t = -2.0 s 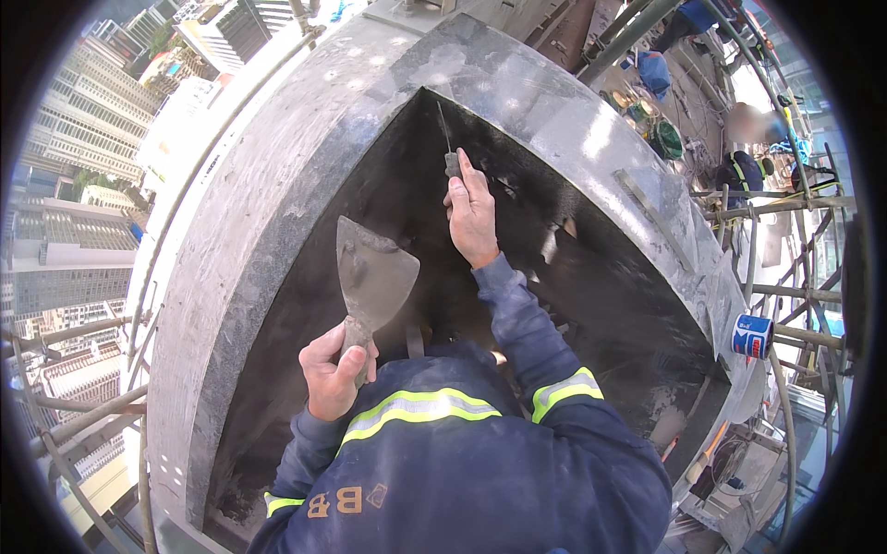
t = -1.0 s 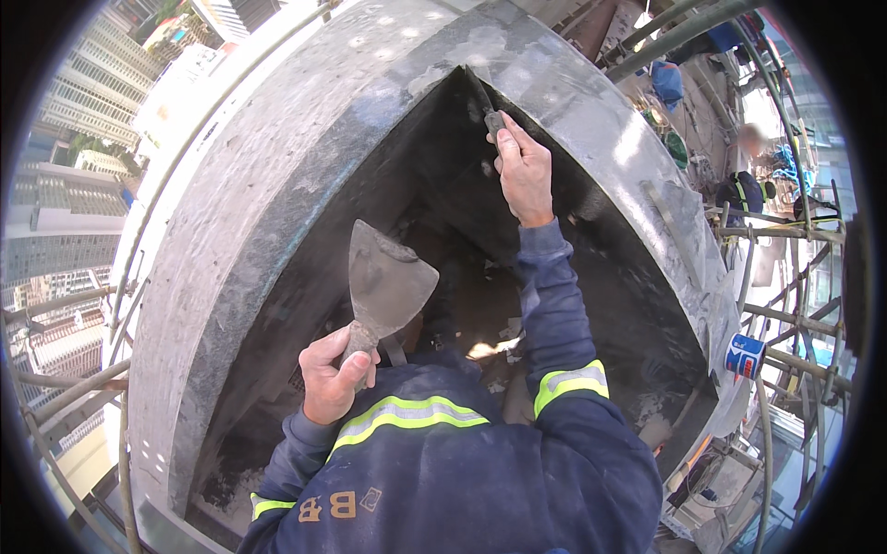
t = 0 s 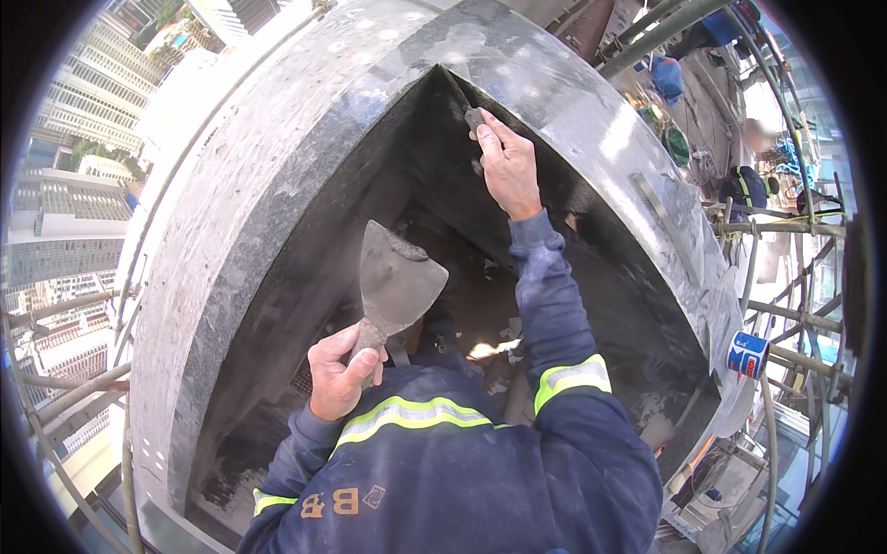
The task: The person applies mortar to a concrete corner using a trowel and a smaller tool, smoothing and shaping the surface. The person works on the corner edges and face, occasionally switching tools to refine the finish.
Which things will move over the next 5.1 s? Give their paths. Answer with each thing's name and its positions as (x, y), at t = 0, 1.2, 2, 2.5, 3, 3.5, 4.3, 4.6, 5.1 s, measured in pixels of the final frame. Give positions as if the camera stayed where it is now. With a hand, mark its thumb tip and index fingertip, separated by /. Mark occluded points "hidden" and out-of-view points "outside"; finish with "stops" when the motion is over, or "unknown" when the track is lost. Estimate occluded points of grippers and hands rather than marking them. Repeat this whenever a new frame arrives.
wide-blade trowel: (392, 296) (389, 300) (367, 298) (354, 287) (373, 272) (406, 278) (378, 298) (370, 267) (354, 314)
narrow putty knife: (468, 109) (460, 168) (428, 162) (413, 151) (452, 197) (462, 256) (430, 270) (384, 388) (446, 162)
left hand: (373, 352)/(384, 339) (379, 347)/(382, 352) (360, 342)/(363, 342) (349, 336)/(348, 303) (356, 319)/(368, 323) (382, 326)/(400, 304) (340, 349)/(400, 330) (354, 330)/(382, 316) (331, 361)/(356, 329)
right hand: (480, 126)/(478, 109) (469, 178)/(467, 165) (438, 174)/(435, 159) (424, 178)/(421, 152) (482, 215)/(443, 195) (476, 285)/(462, 246) (463, 287)/(424, 312) (436, 379)/(413, 388) (437, 194)/(452, 173)

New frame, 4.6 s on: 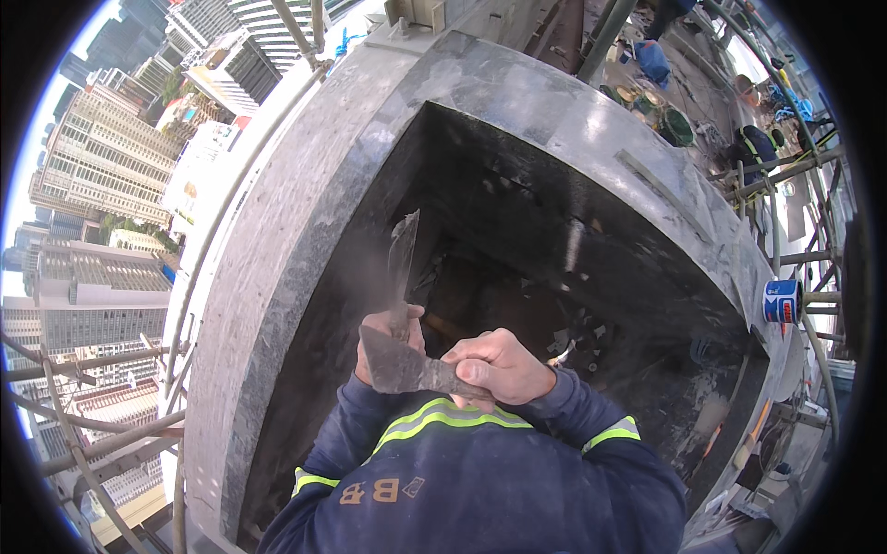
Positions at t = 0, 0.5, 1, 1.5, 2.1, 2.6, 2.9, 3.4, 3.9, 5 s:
wide-blade trowel: (402, 277) (394, 322) (380, 327) (390, 321) (387, 322) (384, 315) (408, 294) (416, 278) (423, 246) (444, 236)
narrow putty knife: (423, 371) (454, 183) (418, 164) (430, 182) (424, 176) (438, 212) (472, 247) (470, 327) (511, 264) (486, 249)
left hand: (393, 329)/(419, 321) (376, 363)/(398, 339) (368, 362)/(386, 343) (378, 352)/(392, 336) (376, 355)/(390, 340) (377, 347)/(389, 333) (392, 328)/(417, 316) (392, 315)/(430, 301) (417, 305)/(402, 272) (449, 291)/(431, 256)
right hand: (467, 355)/(450, 372) (452, 212)/(462, 193) (416, 190)/(424, 169) (428, 196)/(431, 184) (422, 194)/(429, 181) (449, 230)/(439, 225) (490, 251)/(462, 274) (497, 328)/(470, 344) (529, 288)/(516, 286) (510, 278)/(501, 286)

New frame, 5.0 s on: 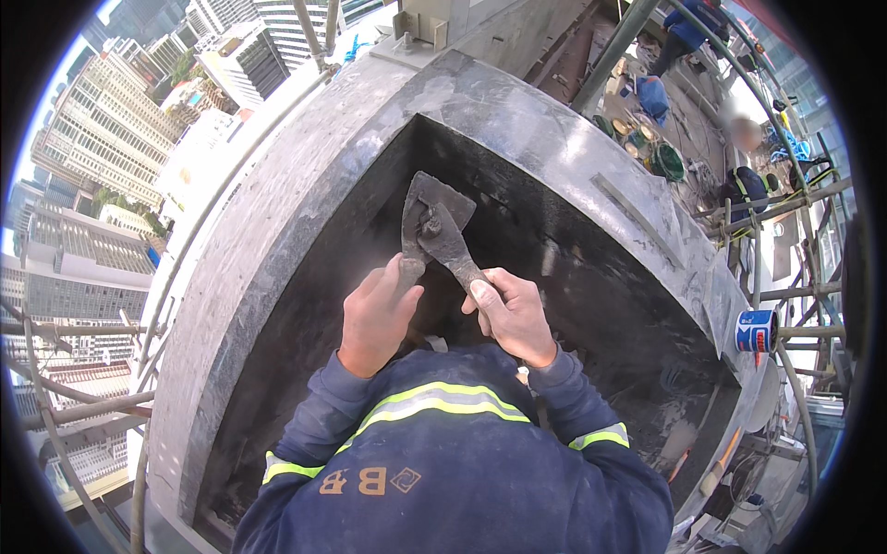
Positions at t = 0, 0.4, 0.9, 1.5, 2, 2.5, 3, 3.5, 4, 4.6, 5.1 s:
wide-blade trowel: (419, 238) (413, 241) (450, 259) (408, 217) (399, 255) (343, 345) (327, 354) (321, 378) (329, 372) (342, 360) (340, 363)
narrow putty knife: (456, 255) (466, 230) (452, 234) (450, 244) (487, 229) (414, 202) (391, 197) (379, 195) (386, 198) (396, 205) (395, 203)
left hand: (417, 291)/(404, 256) (415, 288)/(399, 257) (433, 294)/(424, 262) (424, 272)/(406, 239) (397, 297)/(392, 275) (348, 366)/(331, 347) (331, 377)/(316, 357) (325, 402)/(309, 383) (333, 398)/(317, 380) (342, 390)/(327, 372) (339, 394)/(323, 377)
right hand: (476, 284)/(468, 291) (485, 254)/(471, 269) (470, 257)/(456, 264) (468, 260)/(451, 279) (488, 253)/(484, 251) (422, 204)/(410, 200) (397, 200)/(393, 192) (386, 189)/(380, 182) (392, 201)/(387, 189) (401, 209)/(395, 199) (399, 208)/(394, 197)

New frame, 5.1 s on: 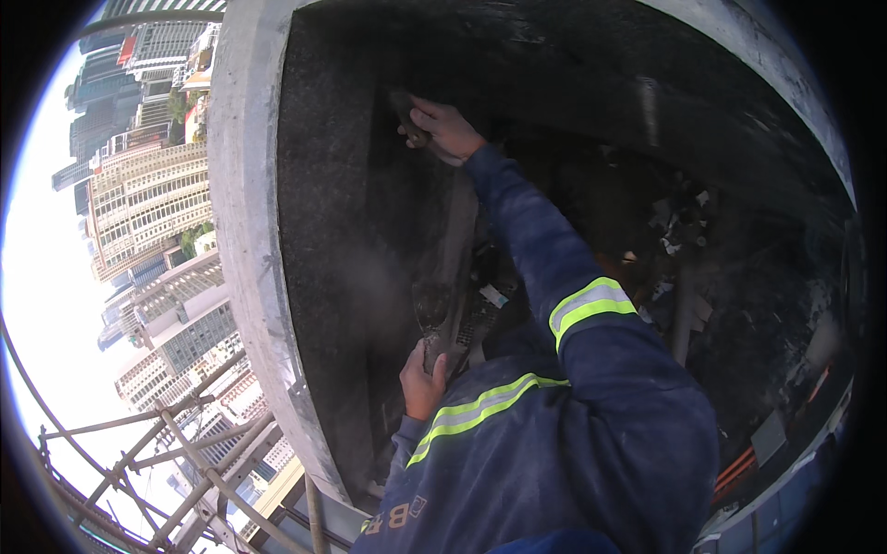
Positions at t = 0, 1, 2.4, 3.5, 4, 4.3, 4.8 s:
wide-blade trowel: (434, 319) (432, 312) (435, 310) (439, 299) (446, 302) (444, 302) (429, 295)
narrow putty knife: (403, 108) (407, 106) (416, 107) (444, 105) (438, 73) (440, 92) (489, 194)
left hand: (442, 356)/(421, 340) (441, 350)/(418, 336) (443, 349)/(422, 334) (449, 340)/(429, 325) (454, 340)/(433, 325) (453, 339)/(434, 325) (435, 339)/(423, 316)
right hand: (409, 113)/(400, 101) (410, 101)/(404, 95) (422, 107)/(412, 100) (443, 112)/(442, 96) (441, 82)/(440, 66) (448, 103)/(442, 85) (505, 215)/(490, 191)

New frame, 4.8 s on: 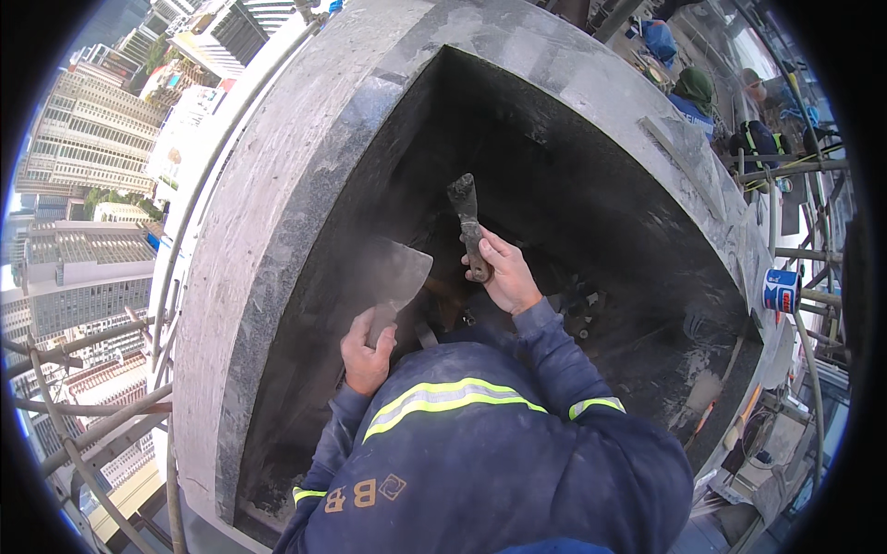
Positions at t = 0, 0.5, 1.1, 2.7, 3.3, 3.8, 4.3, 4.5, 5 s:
wide-blade trowel: (394, 291) (407, 285) (396, 384) (418, 419) (373, 462) (400, 427) (413, 415) (412, 419) (392, 429)
narrow putty knife: (470, 224) (435, 266) (419, 150) (457, 416) (450, 138) (451, 122) (461, 129) (465, 134) (427, 225)
left hand: (388, 331)/(381, 309) (418, 330)/(413, 297) (431, 413)/(408, 391) (439, 449)/(429, 418) (395, 481)/(384, 459) (428, 450)/(415, 427) (438, 437)/(421, 414) (435, 439)/(419, 417) (420, 449)/(404, 426)
right hand: (481, 240)/(467, 225) (458, 303)/(438, 261) (423, 169)/(426, 147) (472, 409)/(477, 428) (457, 141)/(448, 144) (458, 120)/(449, 122) (466, 130)/(456, 130) (474, 142)/(463, 139) (452, 230)/(432, 226)

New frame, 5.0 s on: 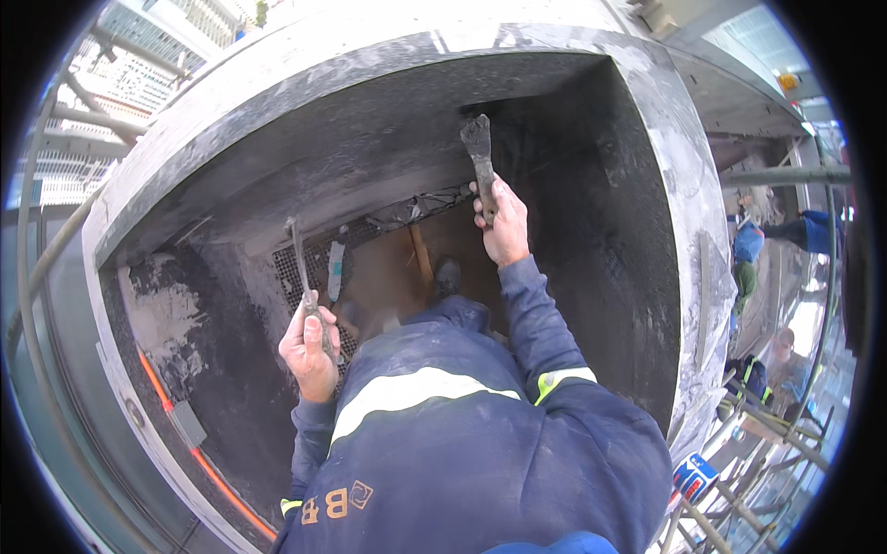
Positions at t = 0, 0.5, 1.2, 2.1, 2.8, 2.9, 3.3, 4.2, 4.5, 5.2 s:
wide-blade trowel: (304, 280) (230, 314) (161, 370) (136, 360) (138, 364) (140, 350) (152, 349) (152, 333) (144, 341) (131, 339)
narrow putty knife: (482, 163) (235, 301) (141, 346) (120, 360) (129, 354) (131, 313) (122, 330) (140, 317) (149, 341) (139, 297)
left hand: (309, 317)/(313, 291) (241, 356)/(251, 328) (168, 403)/(178, 371) (143, 379)/(145, 346) (145, 386)/(151, 350) (150, 386)/(154, 350) (155, 377)/(168, 342) (163, 359)/(162, 339) (154, 362)/(158, 344) (153, 371)/(163, 363)
right hand: (498, 182)/(483, 170) (255, 331)/(237, 296) (148, 344)/(158, 359) (143, 366)/(114, 350) (150, 362)/(126, 342) (146, 326)/(133, 306) (131, 327)/(143, 351) (162, 333)/(139, 311) (170, 353)/(145, 335) (155, 319)/(145, 301)

